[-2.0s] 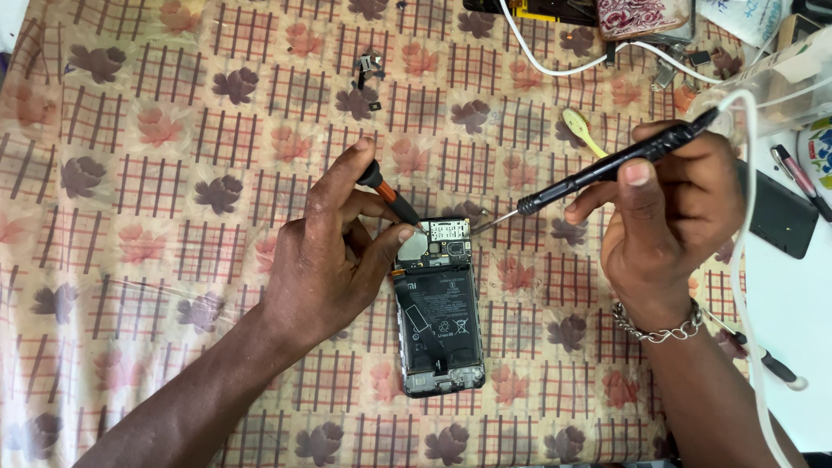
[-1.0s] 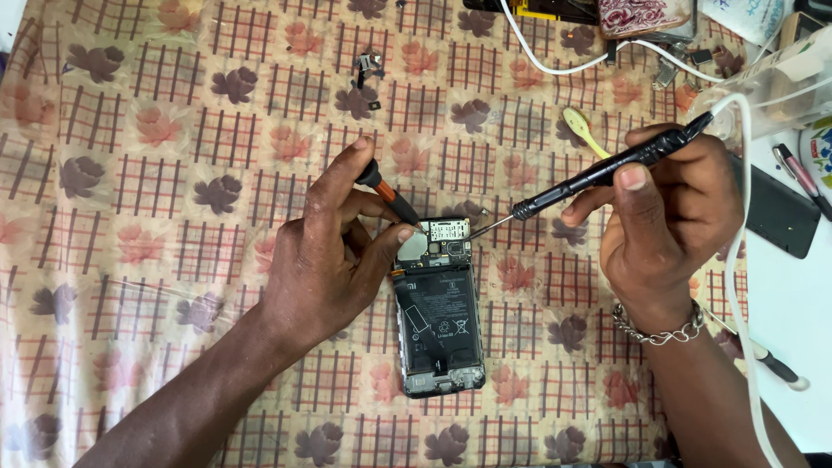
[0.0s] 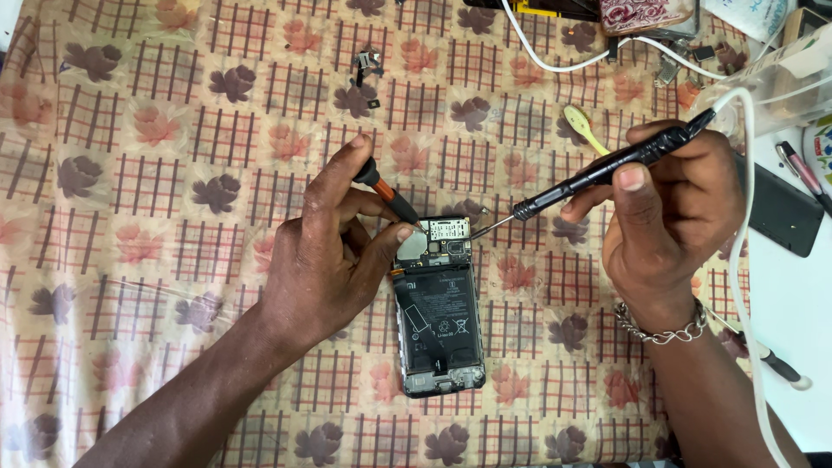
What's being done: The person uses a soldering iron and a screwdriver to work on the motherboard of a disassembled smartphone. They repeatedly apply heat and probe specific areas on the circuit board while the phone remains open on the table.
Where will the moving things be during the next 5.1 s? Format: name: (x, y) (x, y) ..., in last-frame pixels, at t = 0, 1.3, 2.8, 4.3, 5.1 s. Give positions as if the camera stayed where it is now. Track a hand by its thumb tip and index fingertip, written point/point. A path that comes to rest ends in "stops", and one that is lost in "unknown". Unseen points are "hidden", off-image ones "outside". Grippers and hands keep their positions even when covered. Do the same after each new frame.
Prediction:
right hand: (635, 168)/(638, 146) (634, 169)/(638, 148) (623, 166)/(607, 158) (630, 165)/(617, 164) (628, 168)/(613, 168)

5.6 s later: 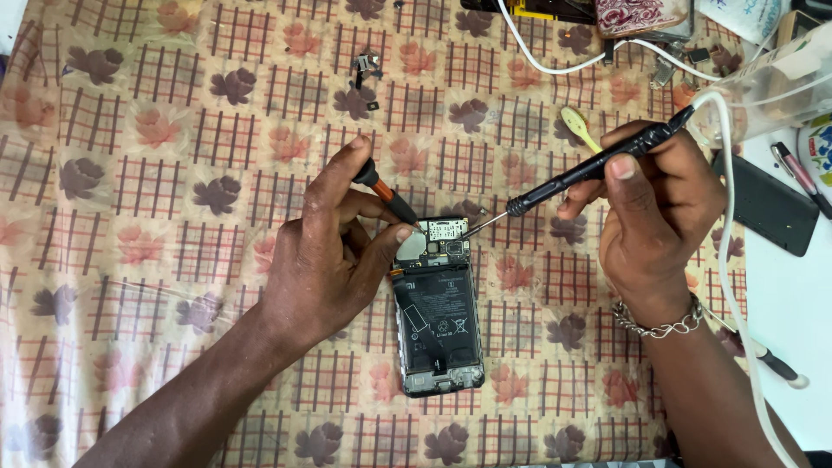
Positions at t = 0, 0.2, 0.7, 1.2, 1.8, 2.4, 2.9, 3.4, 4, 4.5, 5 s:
black soldering iron with white cord: (584, 169) (582, 167) (583, 170) (587, 178) (581, 180) (574, 174) (568, 178) (579, 181) (572, 189) (588, 187) (580, 183)
black and orange screwdriver: (390, 198) (391, 198) (384, 210) (389, 349) hidden hidden hidden hidden (356, 187) (392, 206) (392, 211)
left hand: (400, 231)/(351, 147) (401, 230)/(352, 148) (394, 220)/(352, 170) (420, 317)/(417, 308) (266, 328)/(251, 323) (202, 342)/(184, 333) (189, 335)/(159, 320) (328, 362)/(277, 375) (355, 174)/(319, 96) (397, 201)/(389, 136) (401, 207)/(403, 172)
right hand: (621, 160)/(605, 159) (621, 155)/(602, 155) (622, 160)/(606, 159) (630, 168)/(612, 168) (626, 164)/(609, 169) (617, 155)/(600, 157) (610, 160)/(596, 164) (625, 163)/(605, 164) (620, 171)/(605, 167) (633, 174)/(616, 172) (624, 170)/(613, 169)

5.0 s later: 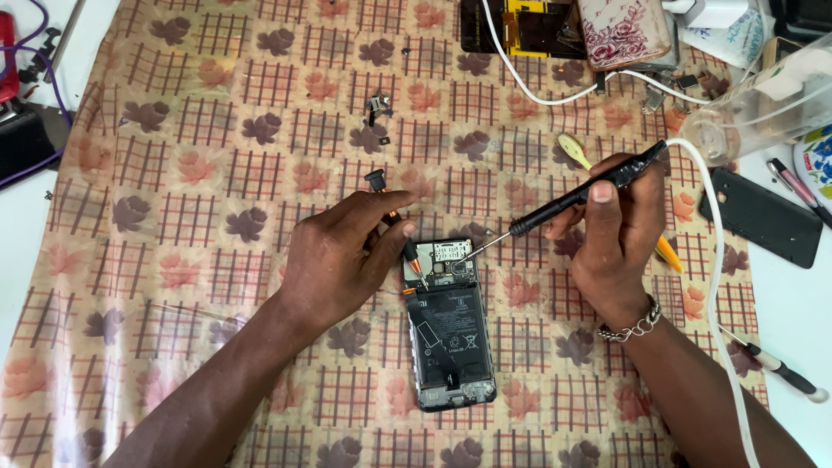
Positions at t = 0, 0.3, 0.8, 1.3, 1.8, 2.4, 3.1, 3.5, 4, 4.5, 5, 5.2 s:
black soldering iron with white cord: (568, 199) (568, 200) (567, 201) (581, 201) (586, 206) (585, 205) (580, 210) (582, 217) (605, 208) (575, 197) (560, 185) (564, 187)
black and orange screwdriver: (400, 231) (401, 233) (402, 229) (383, 210) (368, 202) (368, 204) (383, 210) stops
left hand: (408, 227)/(409, 197) (409, 228)/(408, 200) (416, 243)/(413, 214) (403, 228)/(391, 194) (388, 214)/(379, 187) (387, 214)/(380, 187) (395, 226)/(395, 193) (398, 229)/(398, 195) (394, 221)/(389, 188) stops
right hand: (604, 184)/(597, 184) (604, 184)/(598, 185) (604, 183)/(598, 183) (613, 190)/(604, 186) (620, 198)/(611, 190) (620, 196)/(610, 191) (621, 199)/(606, 198) (622, 211)/(608, 199) (644, 196)/(627, 194) (615, 175)/(599, 185) (609, 157)/(585, 164) (617, 156)/(592, 169)

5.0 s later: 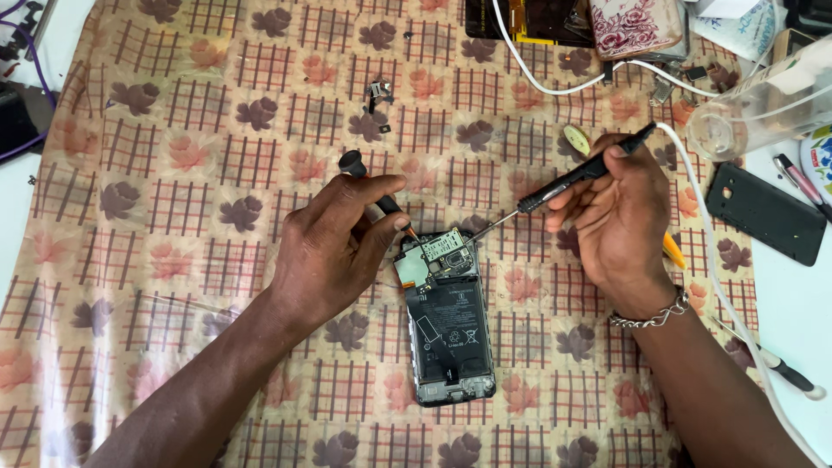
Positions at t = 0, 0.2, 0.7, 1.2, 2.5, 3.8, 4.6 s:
black soldering iron with white cord: (569, 179) (573, 181) (578, 191) (578, 192) (591, 192) (569, 217) (567, 229)
black and orange screwdriver: (386, 203) (383, 201) (364, 212) (371, 211) (370, 204) stops
left hand: (403, 219)/(399, 183) (399, 216)/(393, 180) (379, 211)/(378, 186) (393, 219)/(389, 189) (396, 215)/(384, 182) stops
right hand: (621, 151)/(596, 158) (629, 151)/(603, 163) (635, 155)/(612, 159) (632, 157)/(612, 161) (648, 157)/(627, 168) (617, 193)/(601, 190) (610, 213)/(596, 203)

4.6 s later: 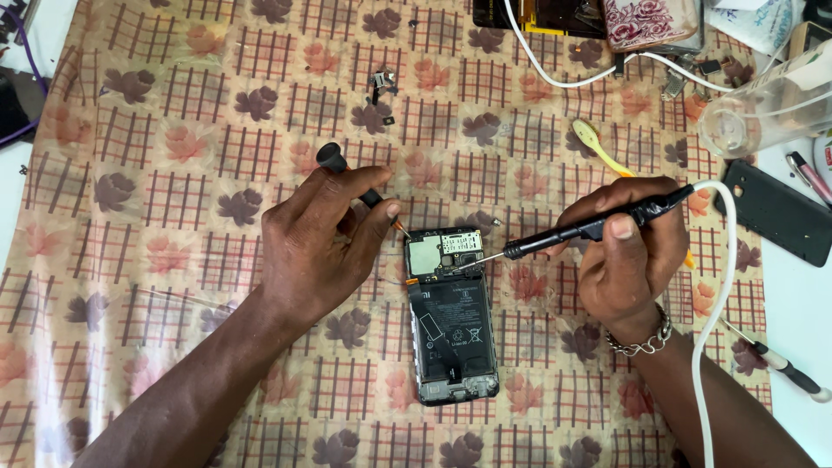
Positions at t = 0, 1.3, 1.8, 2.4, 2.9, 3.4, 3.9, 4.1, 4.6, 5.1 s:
black soldering iron with white cord: (576, 230) (584, 234) (623, 234) (621, 221) (613, 214) (629, 215) (587, 235) (578, 239) (560, 247) (556, 250)
black and orange screwdriver: (369, 196) (371, 203) (372, 207) (366, 208) (373, 209) (412, 254) (404, 235) (404, 240) (411, 259) (393, 229)
left hand: (394, 206)/(385, 173) (399, 212)/(390, 185) (401, 216)/(394, 196) (395, 216)/(381, 186) (399, 223)/(384, 188) (419, 273)/(428, 248) (432, 281)/(424, 238) (440, 290)/(432, 244) (444, 297)/(430, 253) (435, 260)/(425, 237)
right hand: (622, 215)/(607, 203) (629, 225)/(617, 212) (676, 224)/(661, 206) (673, 206)/(654, 197) (654, 205)/(643, 192) (662, 134)/(619, 164) (578, 175)/(563, 195) (564, 187)/(552, 203) (515, 252)/(527, 229) (508, 254)/(520, 234)

